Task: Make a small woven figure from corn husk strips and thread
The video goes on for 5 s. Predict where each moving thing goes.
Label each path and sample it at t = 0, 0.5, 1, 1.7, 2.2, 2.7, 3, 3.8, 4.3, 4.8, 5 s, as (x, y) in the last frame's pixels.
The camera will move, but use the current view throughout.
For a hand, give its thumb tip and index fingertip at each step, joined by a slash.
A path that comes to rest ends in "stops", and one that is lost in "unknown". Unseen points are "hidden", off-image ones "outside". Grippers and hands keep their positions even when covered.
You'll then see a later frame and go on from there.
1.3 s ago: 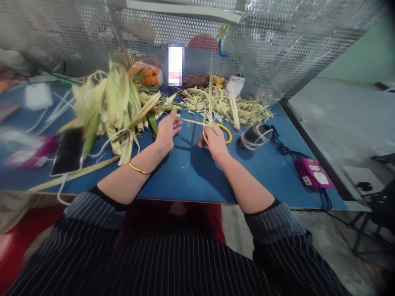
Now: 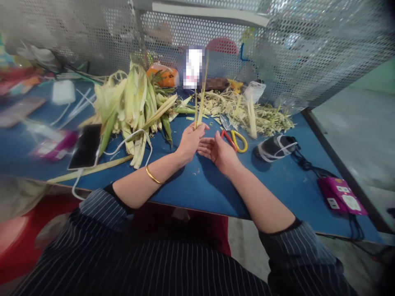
bunch of thin corn husk strips: (200, 103) (170, 111) (181, 111) (184, 111) (185, 110) (185, 109) (185, 109) (194, 109) (199, 109) (194, 109) (194, 107)
green corn husk piece: hidden hidden hidden hidden hidden hidden (263, 68) (214, 115) (220, 116) (205, 135) (207, 133)
left hand: (208, 125)/(208, 130) (183, 118)/(188, 122) (195, 124)/(198, 128) (197, 126)/(199, 130) (197, 126)/(200, 130) (197, 126)/(200, 130) (198, 126)/(200, 130) (212, 128)/(209, 131) (214, 132)/(211, 137) (212, 131)/(202, 133) (208, 129)/(205, 132)
right hand: (214, 131)/(201, 142) (218, 113)/(216, 111) (224, 117)/(219, 114) (218, 131)/(215, 126) (233, 109)/(230, 113) (237, 97)/(234, 98) (260, 68)/(262, 70) (213, 107)/(216, 111) (213, 125)/(216, 130) (205, 135)/(210, 140) (208, 132)/(211, 137)

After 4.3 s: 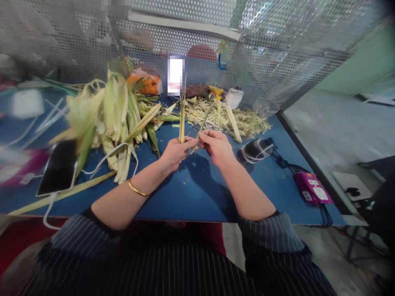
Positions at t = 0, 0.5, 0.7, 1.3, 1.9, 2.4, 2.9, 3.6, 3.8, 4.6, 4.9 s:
bunch of thin corn husk strips: (183, 119) (178, 119) (177, 117) (172, 117) (178, 118) (182, 119) (186, 120) (187, 120) (189, 121) (189, 121) (185, 119)
green corn husk piece: (203, 125) (191, 143) (192, 142) (189, 139) (191, 132) (193, 132) (194, 133) (195, 132) (194, 133) (196, 132) (192, 132)
left hand: (199, 140)/(196, 146) (197, 139)/(188, 142) (193, 137)/(190, 140) (190, 134)/(186, 137) (193, 138)/(188, 140) (194, 139)/(189, 142) (198, 138)/(191, 144) (194, 139)/(190, 144) (193, 141)/(188, 145) (194, 137)/(191, 141) (192, 138)/(189, 140)
right hand: (197, 135)/(201, 138) (190, 144)/(196, 148) (193, 141)/(196, 146) (193, 149)/(195, 150) (191, 141)/(194, 144) (192, 142)/(196, 146) (191, 138)/(198, 147) (196, 144)/(198, 147) (196, 144)/(198, 147) (200, 141)/(201, 142) (197, 141)/(197, 145)

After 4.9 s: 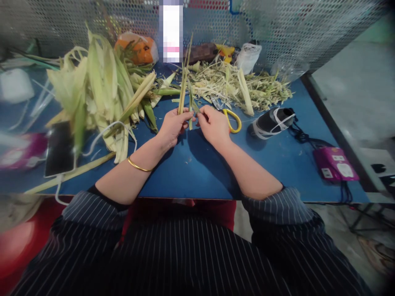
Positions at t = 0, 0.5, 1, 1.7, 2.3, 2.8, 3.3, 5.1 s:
bunch of thin corn husk strips: (183, 89) (180, 87) (204, 99) (188, 89) (189, 90) (168, 86) (181, 86) (157, 77)
green corn husk piece: (193, 105) (193, 105) (199, 124) (192, 126) (186, 123) (179, 119) (193, 125) (217, 106)
left hand: (194, 113)/(190, 114) (187, 111)/(186, 116) (193, 123)/(192, 126) (196, 115)/(193, 122) (187, 115)/(187, 123) (180, 106)/(179, 112) (195, 109)/(195, 114) (174, 98)/(174, 103)
right hand: (199, 115)/(199, 121) (204, 113)/(205, 118) (197, 113)/(202, 120) (198, 119)/(199, 124) (218, 106)/(218, 109) (248, 91)/(247, 92) (200, 110)/(205, 117) (220, 91)/(218, 102)

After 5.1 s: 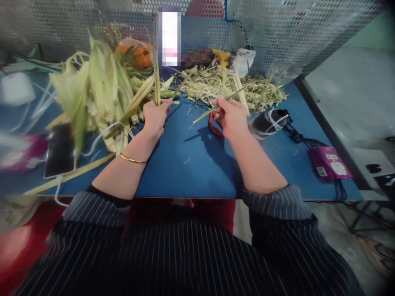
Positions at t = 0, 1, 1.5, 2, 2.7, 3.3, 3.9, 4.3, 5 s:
bunch of thin corn husk strips: (157, 81) (197, 100) (196, 98) (195, 98) (175, 84) (172, 82) (162, 78) (164, 79) (175, 83)
red and yellow scissors: (218, 120) (218, 120) (218, 120) (218, 120) (218, 116) (220, 114) (227, 100) (225, 101) (222, 106)
green corn husk piece: (215, 108) (205, 114) (206, 115) (205, 114) (189, 98) (188, 94) (176, 88) (178, 89) (187, 94)
left hand: (173, 100)/(173, 105) (203, 123)/(201, 130) (197, 124)/(196, 131) (199, 122)/(197, 128) (184, 109)/(183, 115) (181, 108)/(182, 113) (175, 104)/(176, 109) (175, 103)/(177, 109) (181, 106)/(181, 113)
right hand: (217, 93)/(216, 104) (207, 103)/(209, 110) (226, 88)/(223, 100) (229, 87)/(226, 97) (216, 125)/(220, 114) (218, 123)/(218, 114) (215, 105)/(226, 94) (217, 104)/(223, 100) (214, 107)/(217, 108)

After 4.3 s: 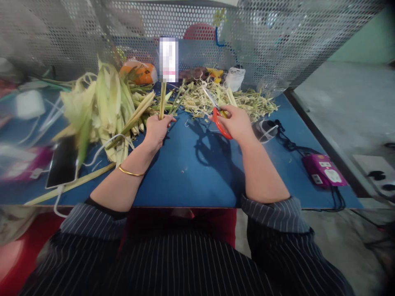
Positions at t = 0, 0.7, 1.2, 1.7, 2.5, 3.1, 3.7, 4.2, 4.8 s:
bunch of thin corn husk strips: (163, 95) (173, 99) (173, 98) (182, 104) (165, 97) (177, 103) (188, 111) (187, 111) (180, 108)
red and yellow scissors: (218, 114) (215, 118) (221, 113) (221, 115) (218, 116) (213, 127) stops
green corn husk piece: (175, 104) (183, 108) (184, 105) (190, 113) (177, 102) (192, 115) (198, 125) (201, 109) hidden
left hand: (173, 116)/(174, 121) (178, 118)/(179, 125) (176, 118)/(178, 124) (182, 124)/(183, 129) (176, 116)/(177, 122) (189, 125)/(192, 130) (198, 133)/(199, 138) (196, 132)/(198, 136) (192, 127)/(188, 137)
right hand: (212, 116)/(217, 113) (209, 119)/(212, 120) (225, 95)/(209, 111) (219, 96)/(207, 112) (214, 116)/(214, 114) (202, 114)/(202, 120) (203, 109)/(209, 120) (198, 115)/(202, 122) (223, 116)/(225, 103)

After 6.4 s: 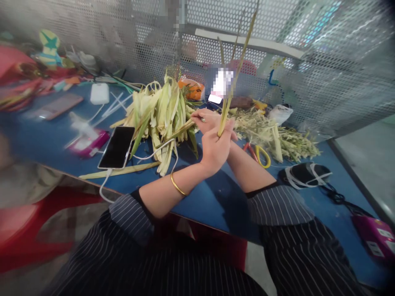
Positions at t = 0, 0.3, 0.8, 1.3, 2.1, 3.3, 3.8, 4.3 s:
bunch of thin corn husk strips: (229, 97) (215, 77) (211, 74) (207, 88) (242, 127) (249, 132) (252, 139) (253, 140)
long pale corn husk leaf: hidden hidden (159, 105) (247, 106) (257, 139) (253, 149) (250, 152) (248, 148)
left hand: (232, 120)/(236, 142) (228, 105)/(235, 132) (221, 97)/(228, 126) (223, 114)/(226, 120) (248, 154)/(242, 156) (237, 148)/(232, 152) (239, 151)/(234, 159) (242, 149)/(232, 157)
right hand: (192, 118)/(191, 119) (162, 110)/(159, 107) (161, 101)/(160, 104) (242, 109)/(244, 109) (249, 150)/(247, 153) (253, 153)/(259, 147) (248, 154)/(252, 148) (250, 150)/(253, 151)

